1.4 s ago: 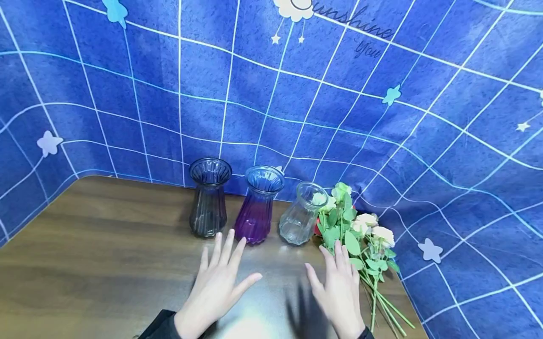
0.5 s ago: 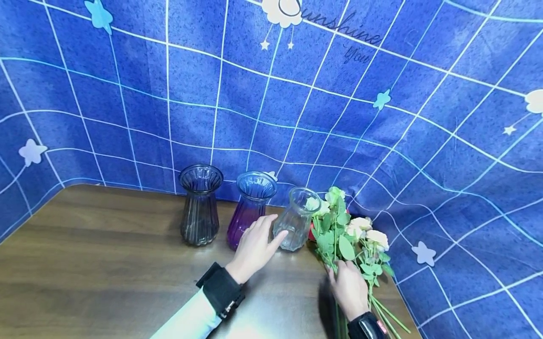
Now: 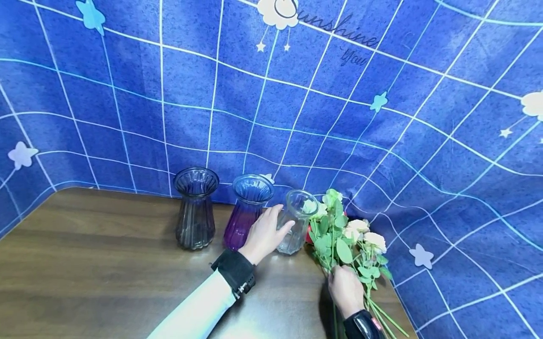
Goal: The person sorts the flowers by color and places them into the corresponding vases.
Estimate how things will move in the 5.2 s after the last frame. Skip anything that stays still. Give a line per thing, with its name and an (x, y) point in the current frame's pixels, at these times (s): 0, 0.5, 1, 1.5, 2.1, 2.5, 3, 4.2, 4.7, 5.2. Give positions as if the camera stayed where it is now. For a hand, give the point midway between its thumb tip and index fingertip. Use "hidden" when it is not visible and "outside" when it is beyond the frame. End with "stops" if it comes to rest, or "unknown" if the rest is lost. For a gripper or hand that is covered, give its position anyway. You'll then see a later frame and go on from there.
white-green rose: (333, 252) (333, 253) (333, 251) (334, 249) (347, 246) (357, 230) (373, 178) (376, 122) (359, 134) (353, 140)
right hand: (327, 276) (328, 277) (323, 270) (325, 269) (344, 254) (353, 234) (368, 185) (367, 128) (351, 138) (344, 145)

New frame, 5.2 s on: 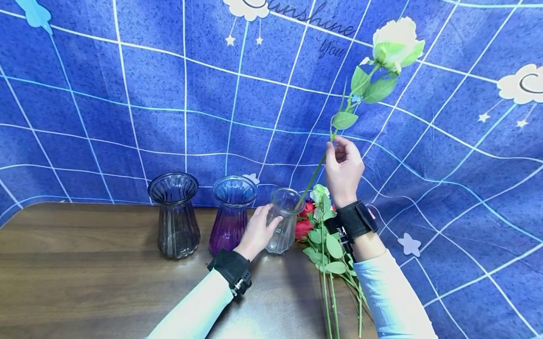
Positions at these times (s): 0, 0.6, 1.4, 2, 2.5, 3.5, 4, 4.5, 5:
white-green rose: (333, 137) (326, 150) (318, 160) (311, 168) (308, 175) (306, 181) (310, 181) (316, 179) (310, 173)
right hand: (325, 141) (318, 153) (311, 162) (305, 170) (301, 177) (299, 183) (303, 184) (310, 188) (321, 206)

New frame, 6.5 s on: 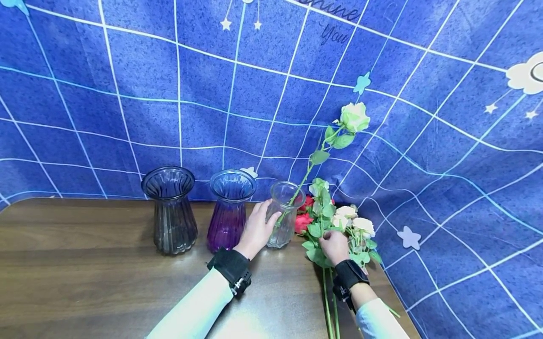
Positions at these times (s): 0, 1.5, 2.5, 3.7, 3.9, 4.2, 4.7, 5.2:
white-green rose: (322, 239) (337, 225) (375, 192) (394, 89) (394, 80) (387, 75) (375, 78) (370, 87)
right hand: (317, 239) (330, 220) (366, 185) (376, 85) (376, 76) (372, 72) (363, 78) (357, 87)

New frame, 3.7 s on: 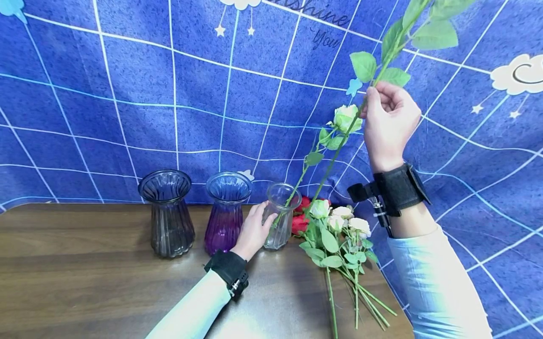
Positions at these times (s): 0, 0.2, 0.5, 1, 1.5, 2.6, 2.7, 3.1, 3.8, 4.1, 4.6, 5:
white-green rose: (371, 92) (371, 83) (367, 80) (359, 83) (354, 92) (345, 107) (345, 109) (340, 116) (332, 127) (331, 131) (328, 138) (324, 143)
right hand: (365, 88) (365, 80) (361, 75) (353, 81) (347, 89) (338, 105) (337, 108) (333, 116) (326, 126) (325, 131) (322, 138) (319, 142)

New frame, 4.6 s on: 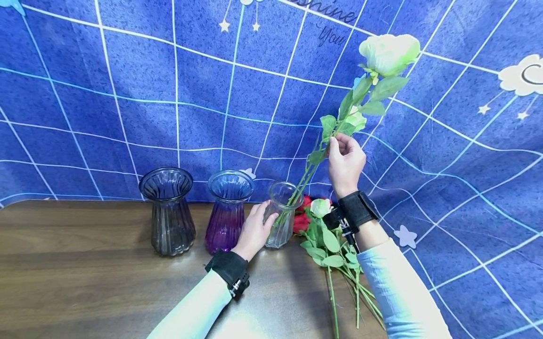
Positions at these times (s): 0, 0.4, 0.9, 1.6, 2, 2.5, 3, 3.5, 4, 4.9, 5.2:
white-green rose: (332, 137) (328, 142) (323, 149) (321, 154) (321, 155) (321, 163) (323, 166) stops
right hand: (327, 137) (323, 141) (317, 148) (314, 153) (315, 153) (316, 163) (316, 171) (325, 187) (331, 209) (324, 247) (325, 258)

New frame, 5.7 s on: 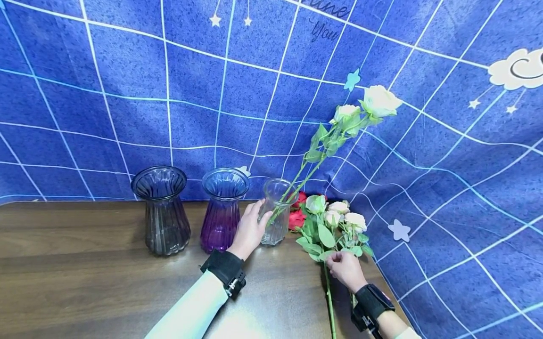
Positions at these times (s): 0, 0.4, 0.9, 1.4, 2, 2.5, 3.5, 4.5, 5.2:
white-green rose: (324, 257) (324, 258) (323, 255) (323, 252) (327, 248) (342, 234) (384, 200) (366, 139) (357, 119)
right hand: (323, 264) (319, 264) (319, 259) (318, 256) (321, 247) (336, 230) (380, 192) (361, 135) (350, 116)

